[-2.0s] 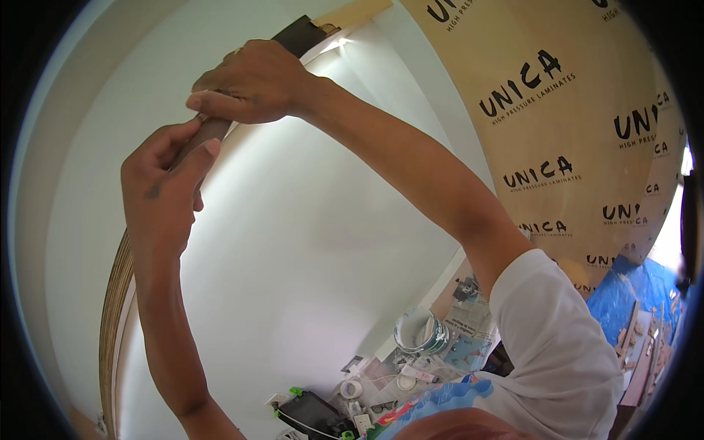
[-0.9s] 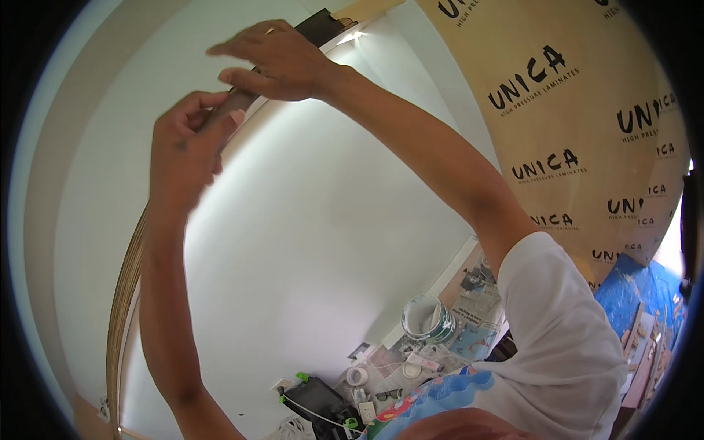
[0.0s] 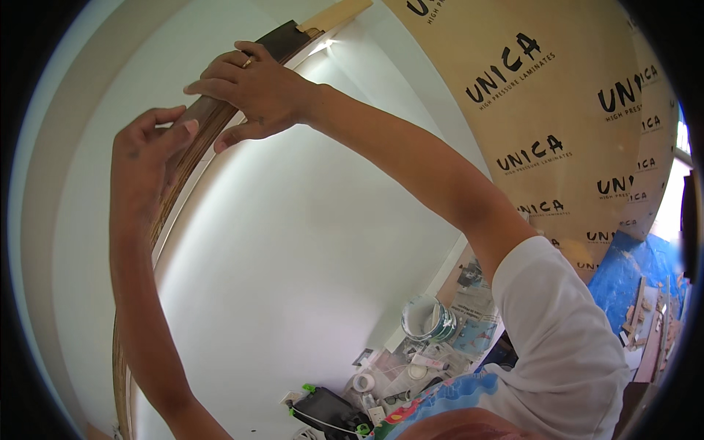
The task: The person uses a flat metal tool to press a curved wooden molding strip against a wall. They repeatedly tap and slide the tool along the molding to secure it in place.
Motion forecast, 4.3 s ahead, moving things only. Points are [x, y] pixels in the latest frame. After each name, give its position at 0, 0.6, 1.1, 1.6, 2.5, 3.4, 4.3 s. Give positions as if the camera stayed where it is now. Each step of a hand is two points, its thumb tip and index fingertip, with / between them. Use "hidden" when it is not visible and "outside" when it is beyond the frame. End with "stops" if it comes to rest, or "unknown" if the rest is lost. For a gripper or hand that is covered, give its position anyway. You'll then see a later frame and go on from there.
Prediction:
flat metal chisel with wooden handle: [228, 86] [178, 79] [208, 76] [211, 78] [218, 73] [216, 82] [217, 80]
left hand: [189, 117]/[181, 111] [159, 131]/[140, 111] [192, 104]/[179, 99] [195, 105]/[180, 98] [196, 101]/[181, 89] [197, 105]/[184, 104] [197, 110]/[180, 106]
right hand: [218, 152]/[188, 86] [312, 29]/[326, 12] [310, 22]/[311, 17] [320, 13]/[323, 3] [517, 319]/[517, 311] [324, 21]/[300, 11] [310, 18]/[324, 14]

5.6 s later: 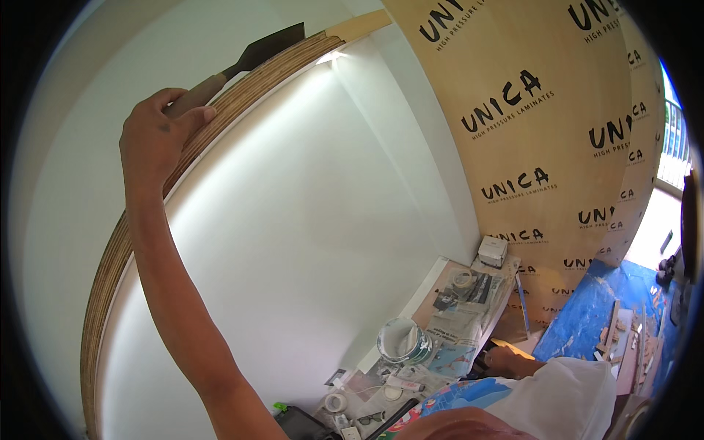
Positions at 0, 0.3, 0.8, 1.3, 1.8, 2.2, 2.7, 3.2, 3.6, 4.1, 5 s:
flat metal chisel with wooden handle: [231, 71] [212, 52] [247, 96] [251, 81] [255, 74] [245, 70] [238, 70] [233, 72] [233, 69] [247, 69] [266, 99]
left hand: [209, 107]/[186, 101] [192, 90]/[172, 96] [214, 144]/[193, 149] [214, 121]/[194, 106] [204, 125]/[191, 96] [195, 111]/[186, 91] [189, 103]/[177, 88] [190, 102]/[179, 93] [186, 96]/[175, 89] [196, 103]/[180, 100] [242, 151]/[220, 150]
right hand: [490, 369]/[491, 364] [443, 287]/[432, 274] [234, 151]/[214, 103] [227, 122]/[216, 79] [228, 119]/[216, 73] [219, 104]/[212, 63] [218, 103]/[216, 65] [218, 103]/[230, 72] [215, 87]/[231, 70] [229, 90]/[240, 74] [265, 122]/[239, 70]

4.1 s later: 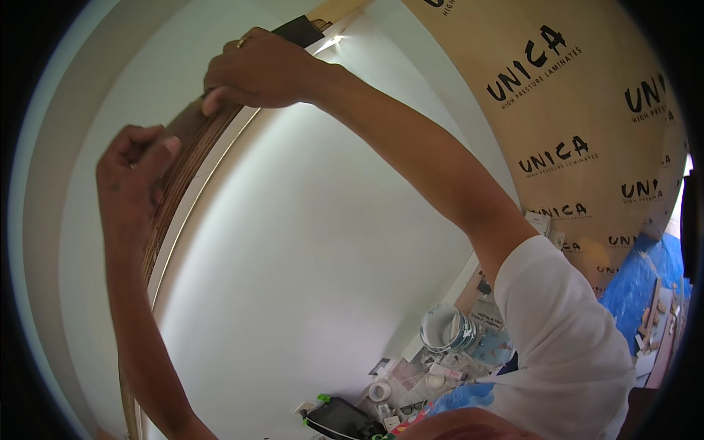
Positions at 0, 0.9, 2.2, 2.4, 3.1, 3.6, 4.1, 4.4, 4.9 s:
flat metal chisel with wooden handle: [220, 86] [247, 112] [276, 119] [263, 111] [268, 119] [220, 81] [239, 91] [276, 117] [298, 113]
left hand: [172, 137]/[162, 134] [231, 173]/[209, 176] [283, 182]/[264, 187] [253, 169]/[235, 174] [271, 180]/[251, 181] [180, 126]/[167, 130] [216, 143]/[200, 153] [272, 170]/[256, 173] [304, 176]/[274, 154]
right hand: [206, 113]/[219, 91] [252, 136]/[215, 88] [280, 146]/[220, 92] [271, 137]/[217, 76] [267, 138]/[214, 84] [213, 99]/[198, 32] [245, 114]/[218, 66] [234, 151]/[210, 110] [245, 136]/[214, 94]

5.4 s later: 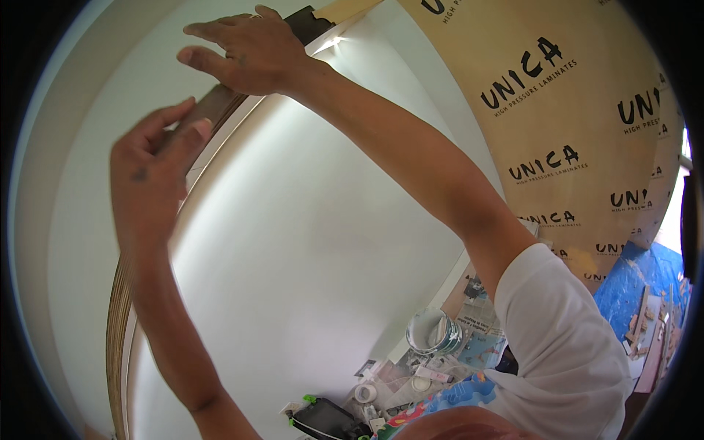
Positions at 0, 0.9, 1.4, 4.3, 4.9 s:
flat metal chisel with wooden handle: [235, 75] [209, 46] [231, 62] [226, 55] [228, 54]
left hand: [203, 124]/[186, 109] [156, 72]/[156, 66] [192, 98]/[180, 89] [195, 81]/[186, 68] [196, 81]/[187, 69]
right hand: [181, 69]/[196, 31] [181, 18]/outside [250, 32]/[256, 4] outside outside

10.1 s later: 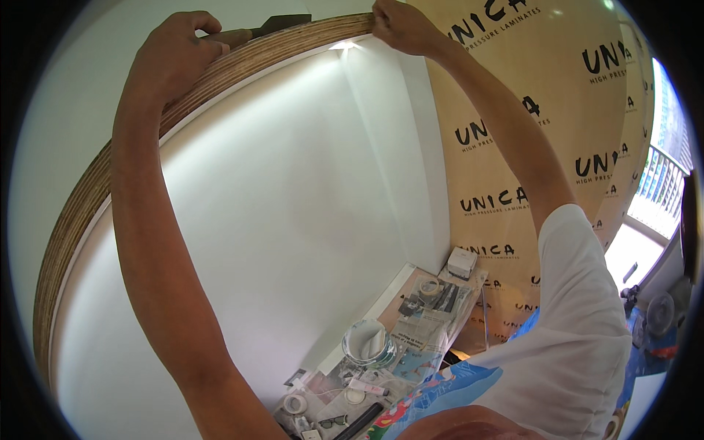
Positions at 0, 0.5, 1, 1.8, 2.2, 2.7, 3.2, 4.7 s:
right hand: [376, 16]/[382, 13] [380, 27]/[376, 16] [380, 15]/[381, 14] [375, 16]/[381, 13] [376, 18]/[380, 14] [391, 11]/[391, 10] [382, 31]/[376, 16] [374, 15]/[378, 9]

